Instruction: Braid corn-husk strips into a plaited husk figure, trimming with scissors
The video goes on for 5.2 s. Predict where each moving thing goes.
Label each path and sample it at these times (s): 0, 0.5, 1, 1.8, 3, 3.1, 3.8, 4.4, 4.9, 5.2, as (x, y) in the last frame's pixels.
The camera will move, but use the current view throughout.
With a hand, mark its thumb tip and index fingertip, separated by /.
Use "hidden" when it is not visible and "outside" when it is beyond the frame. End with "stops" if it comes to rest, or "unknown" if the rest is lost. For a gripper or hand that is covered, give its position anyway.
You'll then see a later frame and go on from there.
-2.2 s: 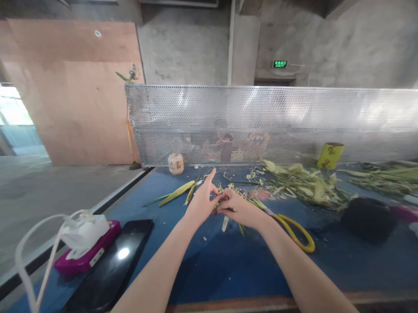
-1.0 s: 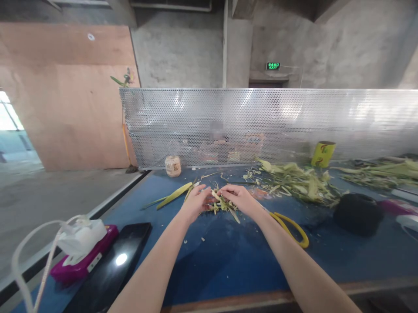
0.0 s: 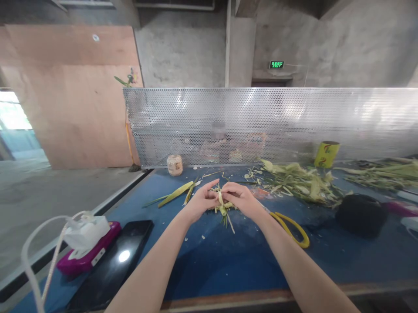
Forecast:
left hand: (224, 202)/(219, 181) (222, 191)/(209, 170) (222, 191)/(210, 171) (219, 190)/(208, 170) (221, 192)/(214, 175) (220, 193)/(214, 174) (218, 196)/(213, 172) (218, 195)/(212, 175) (223, 196)/(215, 176) (212, 179)/(213, 178)
right hand: (222, 194)/(221, 201) (225, 187)/(226, 192) (221, 198)/(228, 204) (221, 193)/(223, 204) (223, 190)/(223, 194) (224, 188)/(224, 191) (224, 194)/(223, 194) (227, 193)/(218, 183) (227, 192)/(219, 187) (226, 190)/(218, 186)

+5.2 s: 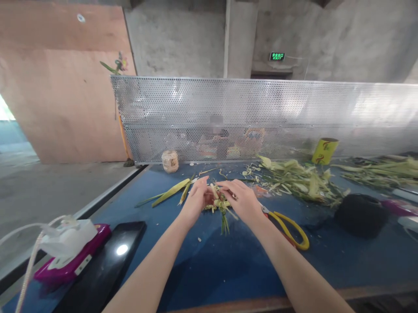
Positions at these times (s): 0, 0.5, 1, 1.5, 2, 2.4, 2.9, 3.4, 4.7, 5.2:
plaited corn-husk figure: (220, 203) (223, 203) (223, 201) (223, 200) (219, 200) (220, 202) (227, 200) stops
left hand: (210, 179)/(210, 177) (222, 193)/(205, 173) (221, 189)/(203, 170) (220, 191)/(199, 168) (217, 187)/(201, 169) (217, 189)/(205, 174) (214, 187)/(207, 173) (220, 201)/(220, 174) (231, 207)/(216, 181) (229, 200)/(208, 180)
right hand: (224, 191)/(216, 187) (224, 190)/(216, 187) (225, 189)/(217, 184) (227, 190)/(216, 185) (228, 193)/(215, 187) (222, 197)/(214, 187) (223, 189)/(220, 184) (224, 188)/(221, 184) (226, 198)/(223, 192) (226, 194)/(225, 190)

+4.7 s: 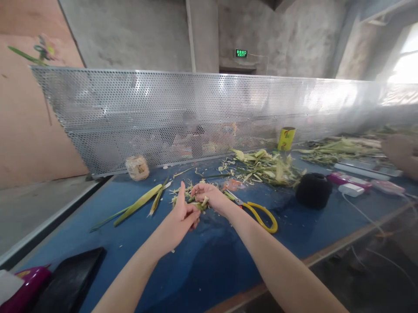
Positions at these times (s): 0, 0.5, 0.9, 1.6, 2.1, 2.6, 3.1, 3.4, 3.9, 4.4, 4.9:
plaited corn-husk figure: (202, 203) (201, 203) (188, 210) (192, 197) (193, 201) (196, 201) (195, 201) (185, 186) stops
red and yellow scissors: (253, 210) (253, 210) (253, 210) (253, 210) (253, 210) (253, 210) (253, 210) (253, 210) (253, 210) (244, 213) (246, 215)
small corn-husk piece: hidden hidden hidden hidden hidden hidden hidden (181, 192) (182, 195) (184, 200) (184, 198)
left hand: (201, 211)/(185, 185) (199, 204)/(177, 185) (183, 190)/(169, 176) (191, 199)/(172, 172) (193, 201)/(177, 177) (194, 199)/(174, 172) (193, 199)/(171, 171) (186, 195)/(167, 171) (180, 197)/(161, 172) (184, 201)/(168, 174) (187, 201)/(169, 172)
right hand: (198, 201)/(194, 196) (197, 197)/(196, 193) (186, 207)/(183, 203) (191, 195)/(193, 197) (195, 185)/(196, 186) (195, 183)/(195, 184) (194, 187)/(193, 188) (193, 190)/(187, 180) (185, 203)/(184, 207) (251, 214)/(252, 214) (256, 227)/(252, 221)

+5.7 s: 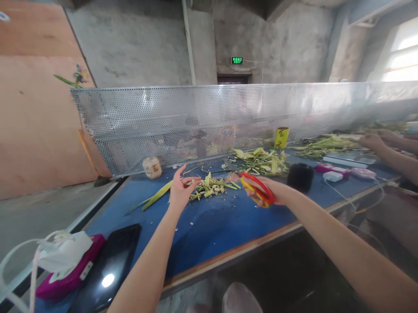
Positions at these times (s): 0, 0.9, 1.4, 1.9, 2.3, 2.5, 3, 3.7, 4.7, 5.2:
red and yellow scissors: (253, 187) (214, 195) (216, 194) (218, 197) (217, 196) (217, 196) (219, 197) (226, 185) (241, 172) (230, 176)
small corn-husk piece: (197, 180) (187, 173) (191, 175) (194, 176) (190, 177) (192, 177) (193, 177) (194, 181) hidden hidden
left hand: (199, 181)/(185, 166) (189, 178)/(166, 166) unknown
right hand: (240, 180)/(243, 190) (212, 179)/(212, 202) (212, 179)/(211, 201) (212, 182)/(213, 203) (213, 184)/(212, 205) (215, 183)/(213, 204) (213, 183)/(215, 206) (227, 183)/(218, 190) (244, 163)/(231, 172) (227, 171)/(225, 177)

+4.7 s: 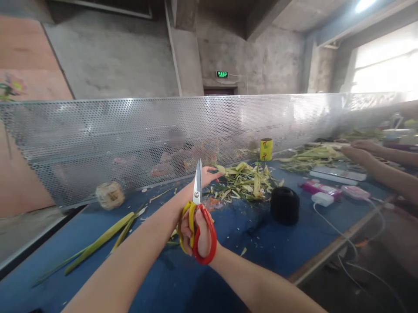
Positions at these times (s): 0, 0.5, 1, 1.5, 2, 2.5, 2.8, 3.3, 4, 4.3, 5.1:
plaited corn-husk figure: (146, 217) (146, 217) (146, 217) (146, 217) (137, 248) (138, 251) (143, 231) (133, 224) (110, 218) (114, 217) (117, 217)
red and yellow scissors: (197, 217) (185, 222) (180, 231) (208, 246) (156, 227) (154, 252) (158, 236) (160, 238) (166, 245) (164, 246) (160, 250)
left hand: (224, 176)/(214, 165) (168, 179)/(152, 170) (147, 267)/(158, 229) (126, 236)/(124, 221) (124, 236)/(127, 224) (128, 236)/(138, 220) (129, 237)/(136, 220) (130, 235)/(124, 222) (96, 232)/(91, 225) (97, 232)/(93, 223) (100, 231)/(97, 222)
right hand: (199, 206)/(187, 215) (178, 217)/(181, 221) (175, 234)/(186, 231) (204, 248)/(215, 247) (139, 237)/(158, 220) (132, 272)/(151, 245) (139, 248)/(158, 230) (140, 243)/(159, 226) (145, 256)/(163, 249) (142, 258)/(161, 253) (140, 253)/(160, 258)

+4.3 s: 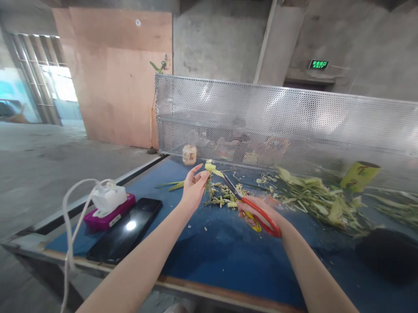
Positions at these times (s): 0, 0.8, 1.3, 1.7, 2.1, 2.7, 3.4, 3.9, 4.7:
plaited corn-husk figure: (211, 169) (212, 169) (213, 170) (213, 171) (214, 171) (218, 175) (220, 173) (220, 173) (211, 168)
left hand: (209, 172)/(202, 166) (209, 173)/(203, 167) (209, 174)/(203, 167) (210, 175)/(203, 167) (211, 175)/(204, 168) (215, 178)/(206, 168) (219, 183)/(203, 162) (219, 184)/(198, 162) (210, 177)/(197, 166)
right hand: (234, 205)/(243, 210) (237, 201)/(246, 213) (242, 201)/(245, 218) (238, 203)/(245, 218) (238, 199)/(244, 217) (239, 200)/(242, 218) (239, 197)/(241, 217) (239, 197)/(236, 217) (238, 197)/(238, 221)

